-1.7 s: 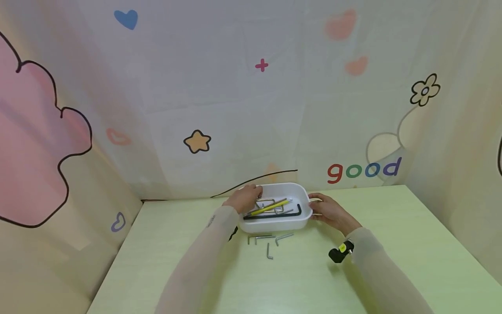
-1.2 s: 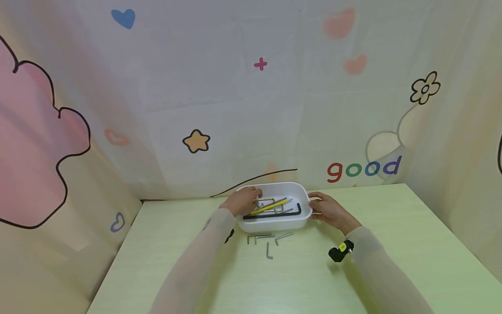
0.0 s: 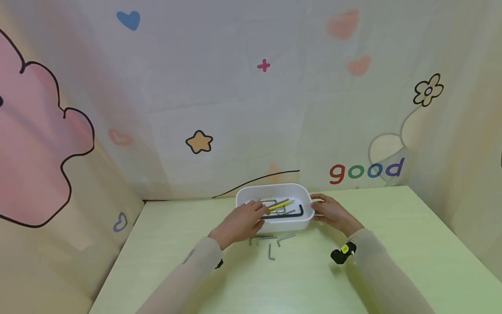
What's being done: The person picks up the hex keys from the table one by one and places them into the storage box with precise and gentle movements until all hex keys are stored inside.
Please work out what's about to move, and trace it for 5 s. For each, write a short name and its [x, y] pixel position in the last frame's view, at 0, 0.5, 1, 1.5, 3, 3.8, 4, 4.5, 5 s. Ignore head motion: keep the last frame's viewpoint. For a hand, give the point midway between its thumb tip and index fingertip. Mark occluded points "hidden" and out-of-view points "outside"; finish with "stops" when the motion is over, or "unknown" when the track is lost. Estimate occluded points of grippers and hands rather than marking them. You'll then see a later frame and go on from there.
left hand: [268, 213] [266, 225] [271, 239] [272, 245] [268, 244] [265, 232] [264, 229] [264, 218] [262, 205]

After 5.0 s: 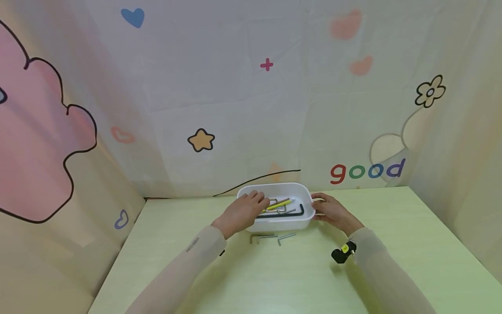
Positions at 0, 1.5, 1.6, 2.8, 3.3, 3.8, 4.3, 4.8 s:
dark metal hex key: [260, 235] [260, 235] [260, 235] [260, 235] [260, 235] [260, 235] [260, 235] [273, 237]
left hand: [264, 204] [267, 197] [268, 197] [272, 201] [271, 210] [271, 226] [268, 234] [267, 236]

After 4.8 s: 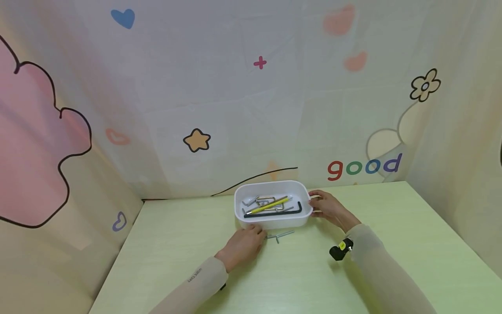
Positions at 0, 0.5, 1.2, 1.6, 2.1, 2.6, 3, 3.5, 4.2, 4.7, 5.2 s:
dark metal hex key: [267, 235] [267, 243] [268, 245] [266, 241] [264, 233] [260, 221] [261, 213] hidden hidden [253, 209] [254, 210]
left hand: [265, 234] [265, 236] [266, 237] [264, 232] [263, 227] [261, 215] [261, 207] [266, 198] stops

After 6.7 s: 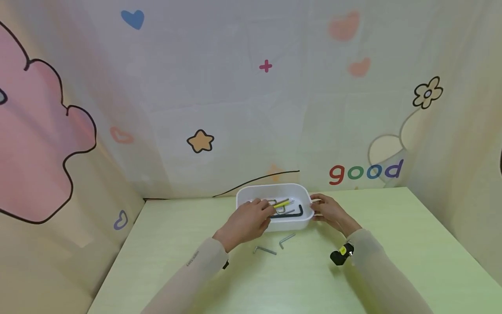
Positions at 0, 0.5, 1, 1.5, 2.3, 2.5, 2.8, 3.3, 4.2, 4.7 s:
silver hex key: [266, 249] [266, 249] [266, 249] [266, 249] [273, 255] [273, 256] [273, 257] [271, 255] [268, 234] [266, 218]
left hand: [273, 212] [273, 234] [272, 241] [269, 245] [271, 247] [270, 248] [271, 249] [269, 246] [263, 228] [263, 215]

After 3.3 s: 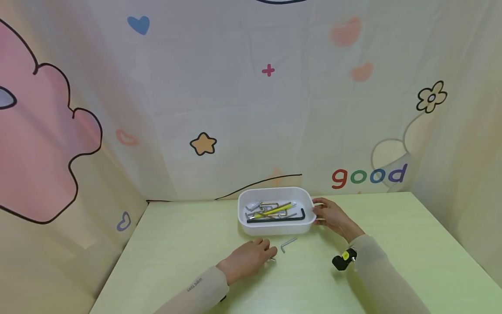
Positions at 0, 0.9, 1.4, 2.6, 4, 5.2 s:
silver hex key: [272, 258] [269, 237] [267, 221] hidden hidden hidden
left hand: [270, 249] [265, 231] [265, 218] [268, 199] [270, 196] [276, 202]

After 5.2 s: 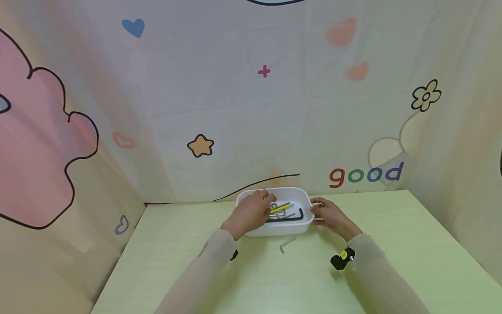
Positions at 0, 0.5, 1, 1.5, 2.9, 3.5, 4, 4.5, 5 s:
silver hex key: [287, 242] [287, 242] [287, 242] hidden [293, 263] [293, 264] [292, 258] [289, 251] [287, 245]
left hand: [274, 202] [282, 213] [287, 231] [290, 244] [288, 252] [289, 252] [288, 248] [284, 241] [282, 236]

